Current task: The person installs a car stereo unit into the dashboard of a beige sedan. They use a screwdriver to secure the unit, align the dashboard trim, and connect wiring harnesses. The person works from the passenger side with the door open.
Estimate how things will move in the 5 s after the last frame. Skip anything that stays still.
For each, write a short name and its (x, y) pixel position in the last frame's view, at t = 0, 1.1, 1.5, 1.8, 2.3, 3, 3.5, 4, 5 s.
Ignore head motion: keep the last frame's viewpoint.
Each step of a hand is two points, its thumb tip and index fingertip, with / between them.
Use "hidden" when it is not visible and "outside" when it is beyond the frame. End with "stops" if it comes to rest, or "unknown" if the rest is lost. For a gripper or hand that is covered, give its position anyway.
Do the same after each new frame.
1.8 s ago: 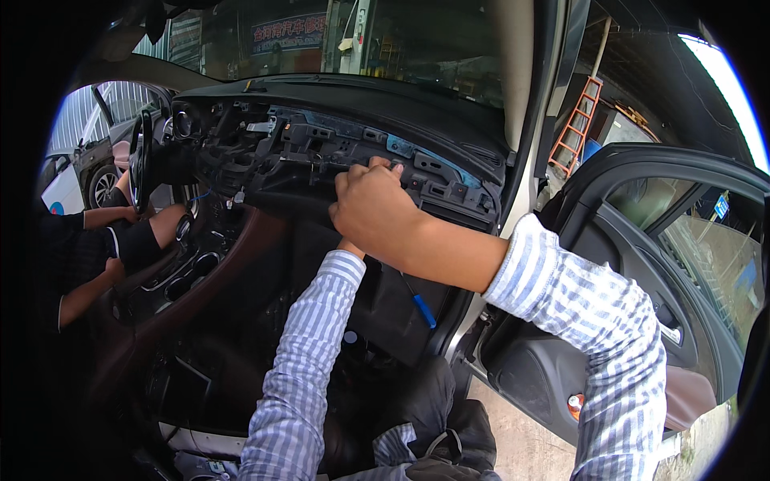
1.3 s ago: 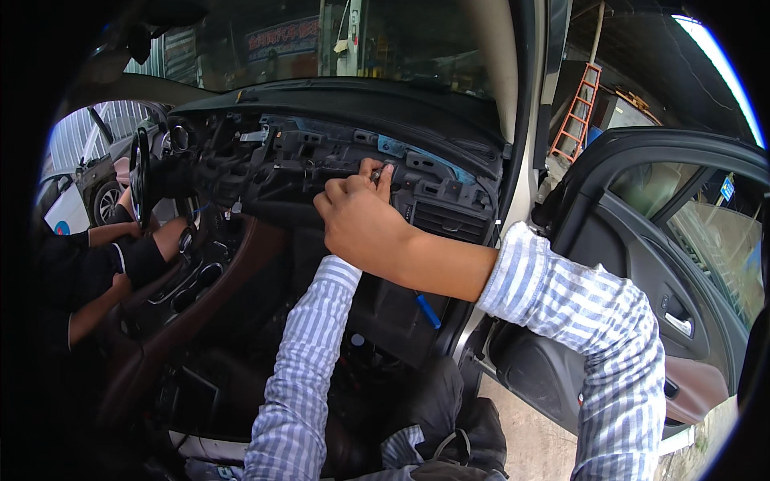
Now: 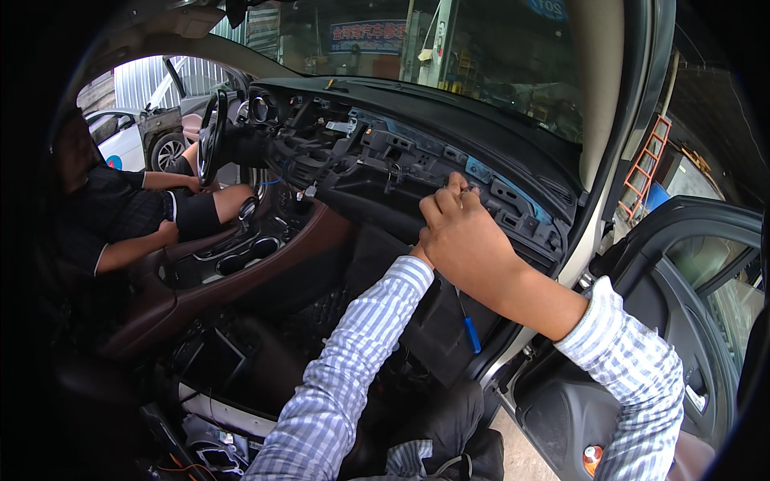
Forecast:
teal-handled socket driver: hidden (458, 195) (451, 194) (455, 198) (456, 193) (493, 222) (570, 323) (556, 339) hidden
left hand: (477, 195)/(465, 194) (466, 199)/(462, 194) (466, 196)/(462, 191) (475, 199)/(462, 192) (467, 194)/(457, 191) (462, 184)/(447, 190) (463, 181)/(445, 190) (441, 169)/(431, 183) (412, 194)/(406, 180)
right hand: (449, 242)/(437, 224) (437, 244)/(433, 222) (434, 253)/(425, 228) (436, 247)/(433, 222) (432, 242)/(428, 219) (511, 248)/(515, 237) (599, 328)/(597, 325) (584, 344)/(580, 342) (401, 204)/(395, 186)

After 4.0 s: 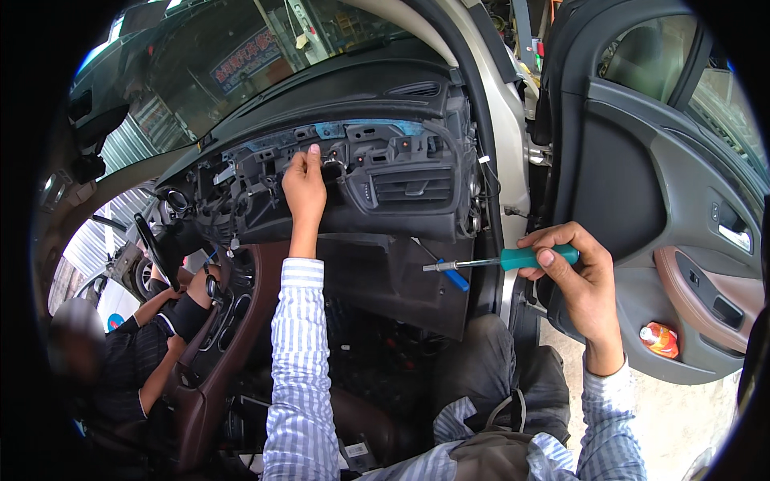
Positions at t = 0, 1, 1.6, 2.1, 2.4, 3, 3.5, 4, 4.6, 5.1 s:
teal-handled socket driver: (503, 260) hidden (261, 200) (259, 192) (262, 191) hidden hidden hidden hidden hidden
left hand: (313, 148)/(318, 165) (309, 185)/(300, 176) (282, 193)/(277, 187) (278, 177)/(283, 178) (281, 171)/(288, 174) (282, 170)/(289, 174) (290, 166)/(298, 171) (306, 159)/(308, 162) (311, 158)/(314, 158) (308, 162)/(307, 163)
right hand: (544, 249)/(541, 248) (285, 210)/(267, 201) (245, 241)/(240, 234) (214, 232)/(215, 223) (211, 232)/(215, 221) (247, 231)/(248, 226) (251, 225)/(252, 217) (269, 201)/(255, 195) (258, 213)/(252, 212) (254, 222)/(242, 218)

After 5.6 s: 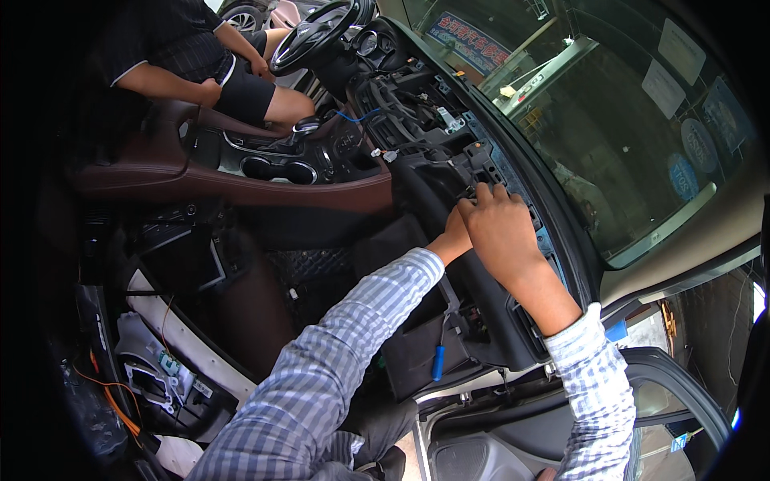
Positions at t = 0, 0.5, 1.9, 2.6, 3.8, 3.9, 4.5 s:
left hand: (502, 225)/(495, 213) (509, 230)/(503, 216) (512, 231)/(505, 221) (504, 236)/(499, 229) (511, 226)/(505, 220) stops
right hand: (489, 228)/(484, 213) (489, 233)/(490, 220) (496, 235)/(495, 219) (494, 246)/(489, 228) (490, 221)/(484, 199) (493, 221)/(489, 200) (503, 234)/(491, 218)

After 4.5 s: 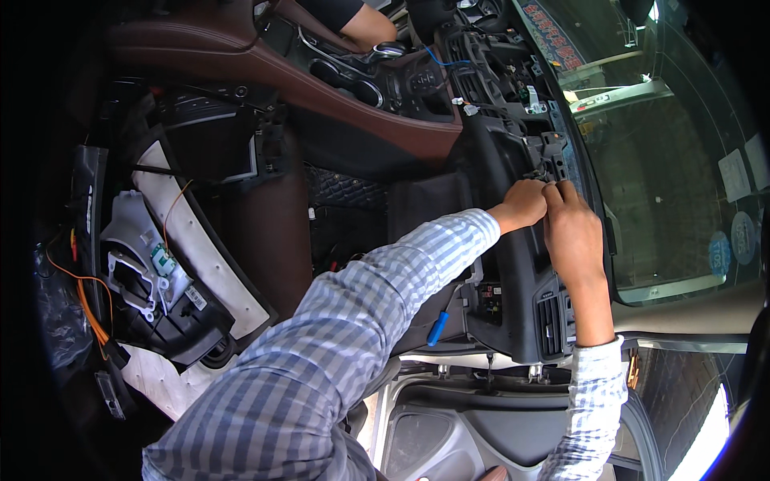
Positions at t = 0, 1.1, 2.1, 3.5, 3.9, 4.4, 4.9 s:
teal-handled socket driver: hidden (598, 299) (606, 216) (549, 369) (488, 374) (397, 363) (365, 376)
small metal screws: hidden hidden hidden (502, 223) (467, 272) (388, 308) (365, 334)
left hand: (547, 201)/(546, 199) (552, 195)/(549, 186) (499, 138)/(506, 148) (509, 211)/(499, 222) (477, 263)/(460, 270) (397, 306)/(377, 312) (374, 326)/(357, 332)
right hand: (554, 212)/(549, 191) (616, 311)/(618, 302) (623, 230)/(629, 221) (590, 343)/(588, 330) (516, 330)/(509, 323) (400, 315)/(395, 313) (374, 340)/(373, 340)

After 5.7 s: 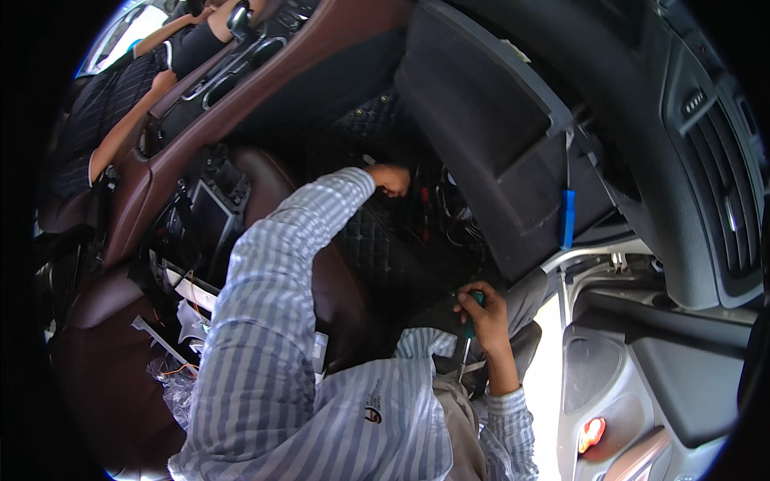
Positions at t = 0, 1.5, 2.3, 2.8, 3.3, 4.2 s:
teal-handled socket driver: (469, 333) (473, 330) (469, 332) (515, 349) (650, 43) outside
left hand: (402, 192)/(400, 195) (383, 192)/(387, 192) (399, 171)/(399, 169) outside outside outside
right hand: (460, 294)/(460, 293) (463, 285)/(462, 285) (462, 292)/(462, 288) (510, 282)/(512, 271) unknown

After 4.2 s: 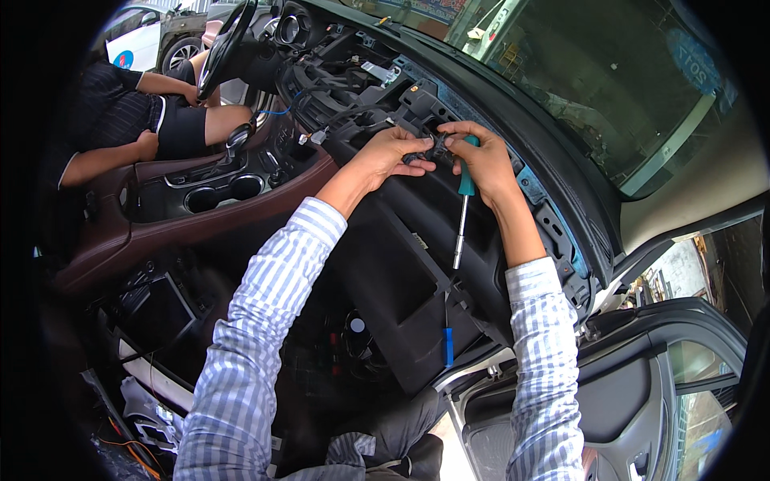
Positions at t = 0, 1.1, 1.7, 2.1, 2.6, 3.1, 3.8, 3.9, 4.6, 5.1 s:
teal-handled socket driver: (466, 196) (448, 201) (444, 204) (444, 203) (443, 202) (441, 203) (439, 209) (448, 210) (506, 281) (386, 65)
small black clip: (438, 144) (430, 149) (423, 148) (428, 148) (429, 150) (429, 151) (421, 156) (426, 154) hidden hidden
left hand: (430, 138)/(422, 144) (421, 145)/(423, 143) (416, 142)/(419, 141) (420, 145)/(423, 143) (421, 147)/(423, 144) (421, 149)/(424, 146) (418, 146)/(421, 146) (419, 146)/(424, 148) (405, 143)/(407, 134) (411, 167)/(400, 130)
right hand: (446, 143)/(441, 130) (438, 146)/(437, 138) (430, 144)/(428, 145) (434, 140)/(433, 142) (436, 144)/(436, 144) (436, 144)/(437, 147) (428, 149)/(428, 151) (436, 147)/(435, 147) (521, 193)/(513, 185) (390, 67)/(393, 54)

